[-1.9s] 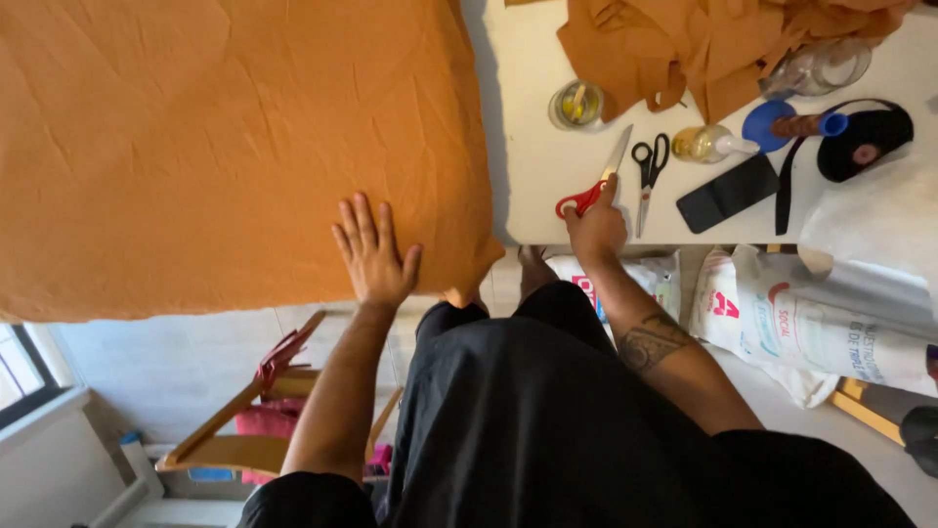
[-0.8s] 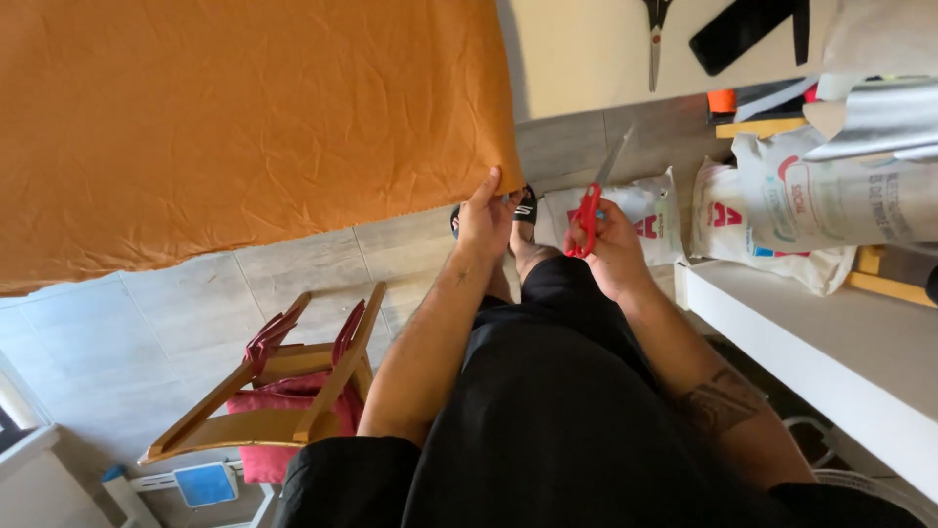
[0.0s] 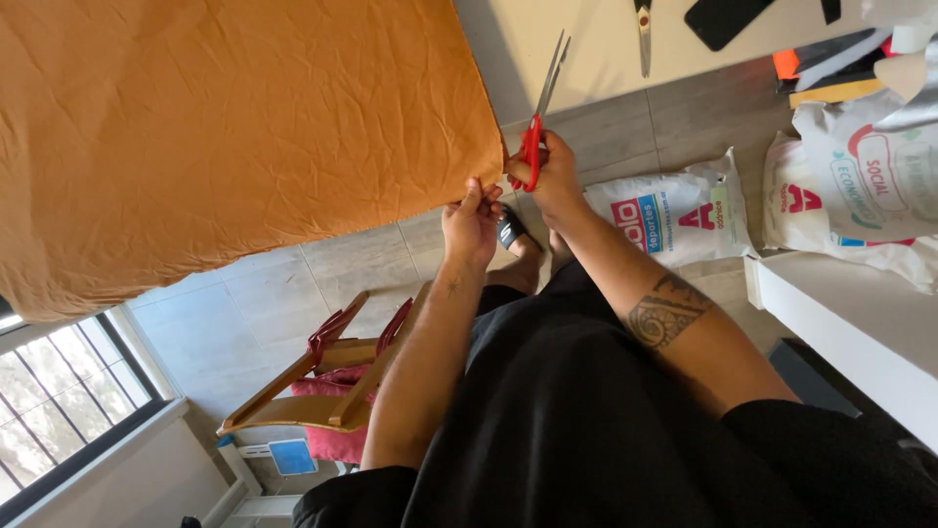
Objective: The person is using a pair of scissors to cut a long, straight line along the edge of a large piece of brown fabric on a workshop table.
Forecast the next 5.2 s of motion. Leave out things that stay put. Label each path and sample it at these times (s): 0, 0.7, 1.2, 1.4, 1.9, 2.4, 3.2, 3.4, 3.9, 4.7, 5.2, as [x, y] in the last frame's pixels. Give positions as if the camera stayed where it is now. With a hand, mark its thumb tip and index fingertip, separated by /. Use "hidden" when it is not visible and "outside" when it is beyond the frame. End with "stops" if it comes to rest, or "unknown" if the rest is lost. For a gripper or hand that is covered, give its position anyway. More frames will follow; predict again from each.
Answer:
red-handled scissors: [538, 120] [530, 134] [531, 139] [539, 163] [547, 170] [546, 159] [547, 121] [542, 125] [542, 128] [550, 148] [551, 151]
large brown fabric sheet: [234, 110] [154, 89] [105, 44] [150, 49] outside outside outside [215, 2] [174, 35] [179, 2] outside
left hand: [475, 177]/[478, 184] [487, 197]/[488, 198] outside outside outside outside [479, 128]/[468, 121] [497, 138]/[492, 140] [444, 87]/[429, 90] outside outside
right hand: [505, 161]/[521, 135] [507, 171]/[516, 142] [507, 178]/[518, 152] [514, 193]/[527, 171] [514, 196]/[538, 180] [511, 188]/[533, 172] [510, 162]/[524, 136] [506, 165]/[523, 137] [510, 167]/[524, 141] [514, 175]/[533, 161] [515, 179]/[535, 165]

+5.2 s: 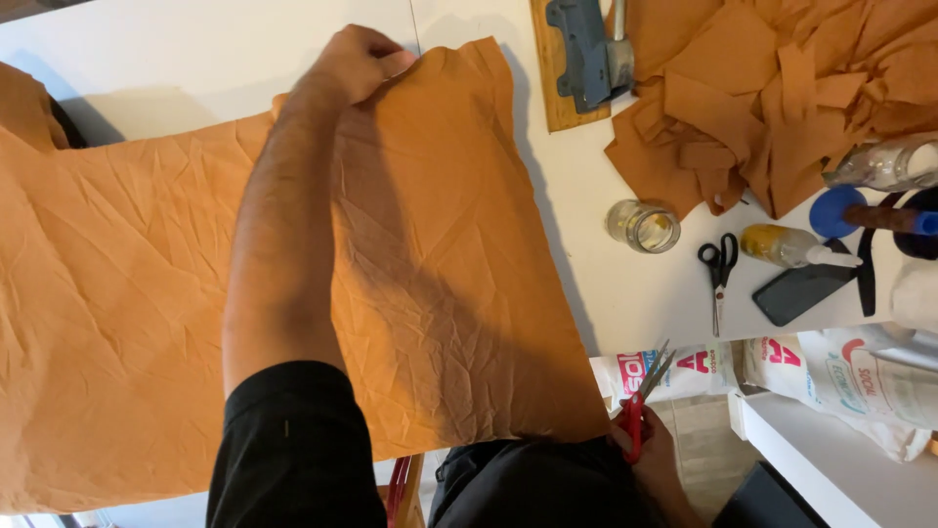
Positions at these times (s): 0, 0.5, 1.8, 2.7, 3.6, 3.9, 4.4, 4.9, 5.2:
red-handled scissors: [639, 399] [634, 403] [634, 380] [638, 382] [615, 468] [612, 465] stops
large brown fabric sheet: [220, 301] [237, 287] [360, 373] [383, 401] [403, 412] [405, 416] [407, 422] [415, 438] [414, 440]
left hand: [411, 59]/[405, 61] [451, 25]/[490, 17] [574, 417]/[567, 410] [588, 410]/[571, 406] [584, 409]/[570, 412] [580, 410]/[570, 414] [582, 413]/[573, 418] [585, 419]/[579, 432] [585, 423]/[575, 430]
right hand: [607, 427]/[620, 405] [601, 429]/[612, 407] [604, 412]/[616, 386] [603, 412]/[620, 387] [604, 497]/[610, 495] [601, 494]/[609, 493] [595, 489]/[606, 488] [599, 491]/[606, 500] [599, 497]/[607, 505]

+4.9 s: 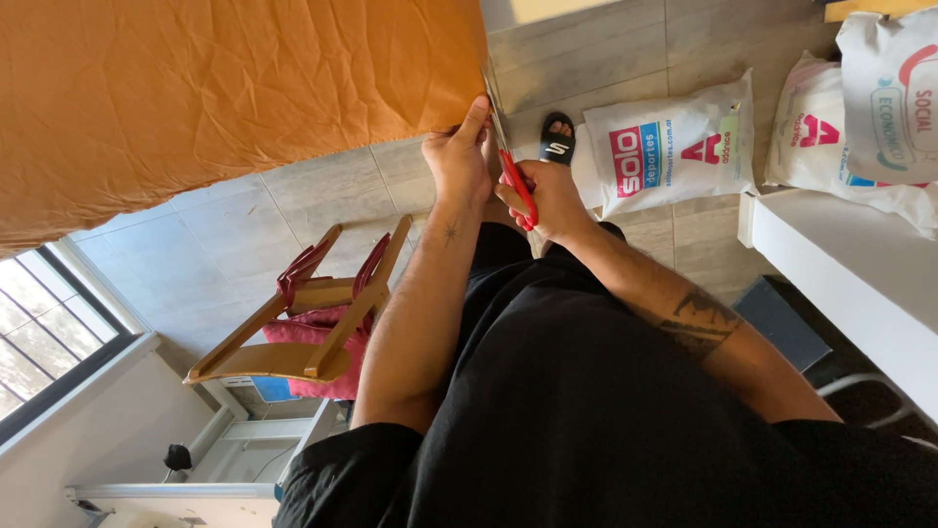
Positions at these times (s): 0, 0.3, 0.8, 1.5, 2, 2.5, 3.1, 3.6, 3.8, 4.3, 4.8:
red-handled scissors: [506, 154] [503, 154] [500, 140] [494, 124] [495, 128] [496, 130] [489, 96] [489, 95] [489, 97] [478, 60] [479, 61]
large brown fabric sheet: [227, 81] [221, 79] [214, 78] [216, 70] [223, 75] [224, 73] [214, 64] [209, 54] [208, 52] [203, 53] [203, 45]
left hand: [483, 99]/[475, 117] [481, 100]/[467, 110] [479, 98]/[488, 82] [476, 98]/[476, 76] [478, 98]/[475, 77] [476, 99]/[476, 78] [470, 97]/[457, 85] [470, 95]/[457, 82] [470, 93]/[453, 80] [474, 95]/[456, 81] [476, 98]/[461, 87]
right hand: [497, 188]/[505, 198] [493, 192]/[503, 202] [492, 179]/[498, 185] [487, 163]/[497, 172] [488, 167]/[495, 172] [490, 171]/[494, 178] [482, 140]/[489, 145] [483, 141]/[489, 144] [485, 147]/[489, 148] [471, 108]/[484, 118] [471, 110]/[484, 118]

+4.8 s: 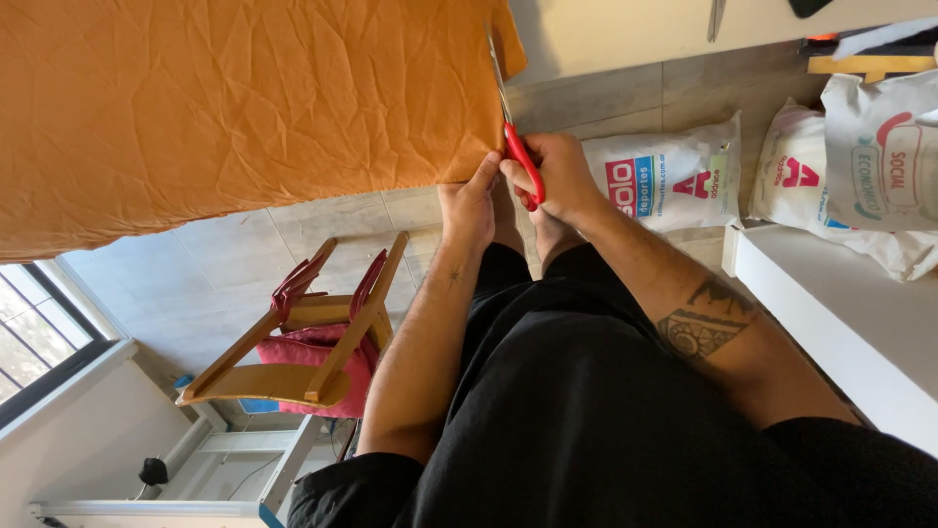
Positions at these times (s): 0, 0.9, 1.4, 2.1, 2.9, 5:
red-handled scissors: [509, 125] [500, 86] [503, 92] [493, 57] [485, 19] [492, 62]
large brown fabric sheet: [242, 95] [216, 67] [218, 58] [207, 48] [196, 39] hidden
right hand: [498, 168]/[509, 176] [488, 131]/[497, 138] [494, 138]/[502, 145] [479, 101]/[491, 112] [469, 66]/[485, 77] [481, 92]/[486, 76]

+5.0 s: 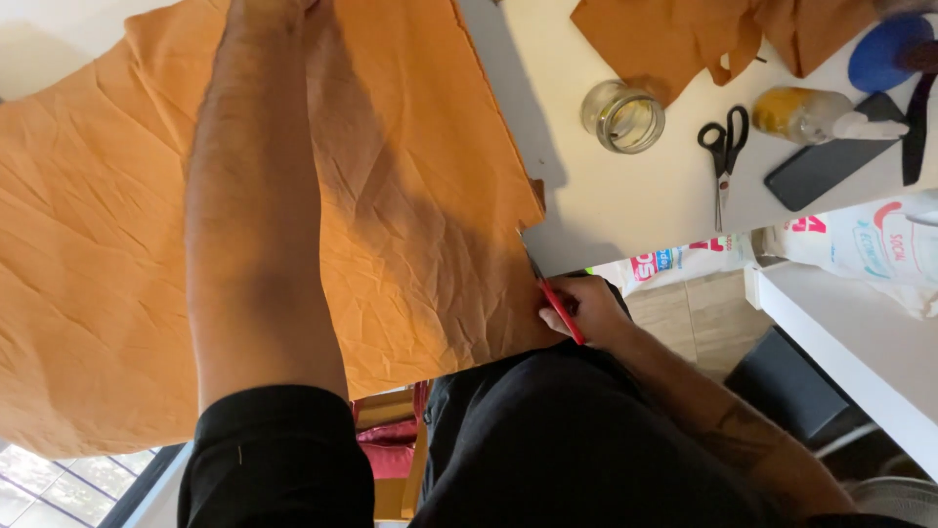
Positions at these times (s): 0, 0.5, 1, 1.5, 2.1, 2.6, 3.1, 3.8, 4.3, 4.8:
red-handled scissors: [545, 285] [546, 264] [551, 266] [542, 245] [545, 239] [523, 220] [523, 226] [515, 201] [499, 174] [504, 181]
large brown fabric sheet: hidden hidden [199, 232] [200, 236] [207, 236] [212, 236] [205, 244] [207, 246] [217, 254] [217, 250]
right hand: [542, 313]/[542, 294] [544, 293]/[545, 283] [550, 298]/[550, 289] [539, 278]/[541, 269] [542, 275]/[544, 273] [519, 257]/[533, 263] [516, 262]/[530, 269] [509, 238]/[527, 253] [496, 213]/[509, 222] [508, 224]/[524, 235]

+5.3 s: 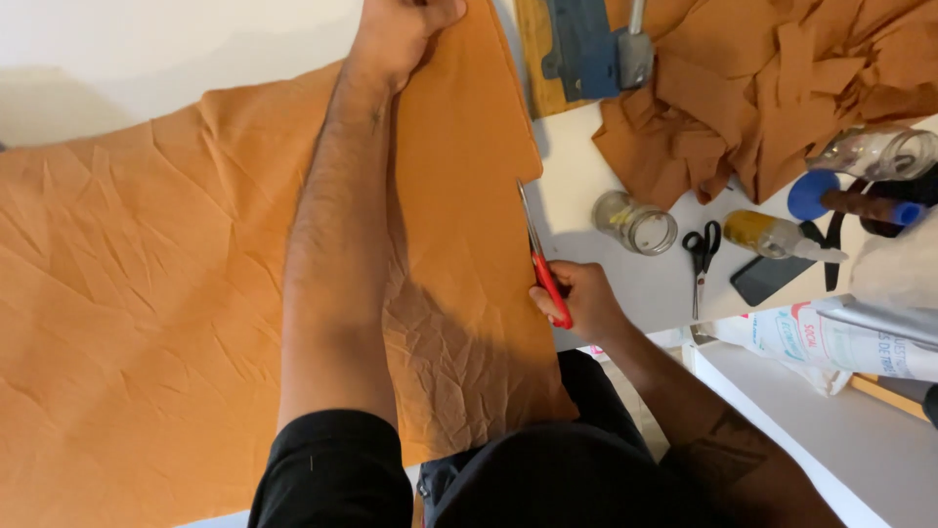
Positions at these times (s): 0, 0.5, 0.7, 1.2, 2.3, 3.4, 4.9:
red-handled scissors: [539, 257] [525, 227] [527, 230] [521, 205] [507, 162] [507, 139] [494, 102]
left hand: [465, 6]/outside [462, 11]/outside [462, 12]/outside [461, 15]/outside [457, 18]/outside [450, 4]/outside [439, 1]/outside
right hand: [532, 294]/[557, 308] [520, 263]/[542, 276] [523, 267]/[550, 283] [517, 245]/[532, 258] [511, 206]/[533, 213] [510, 183]/[526, 196] [503, 152]/[496, 159]

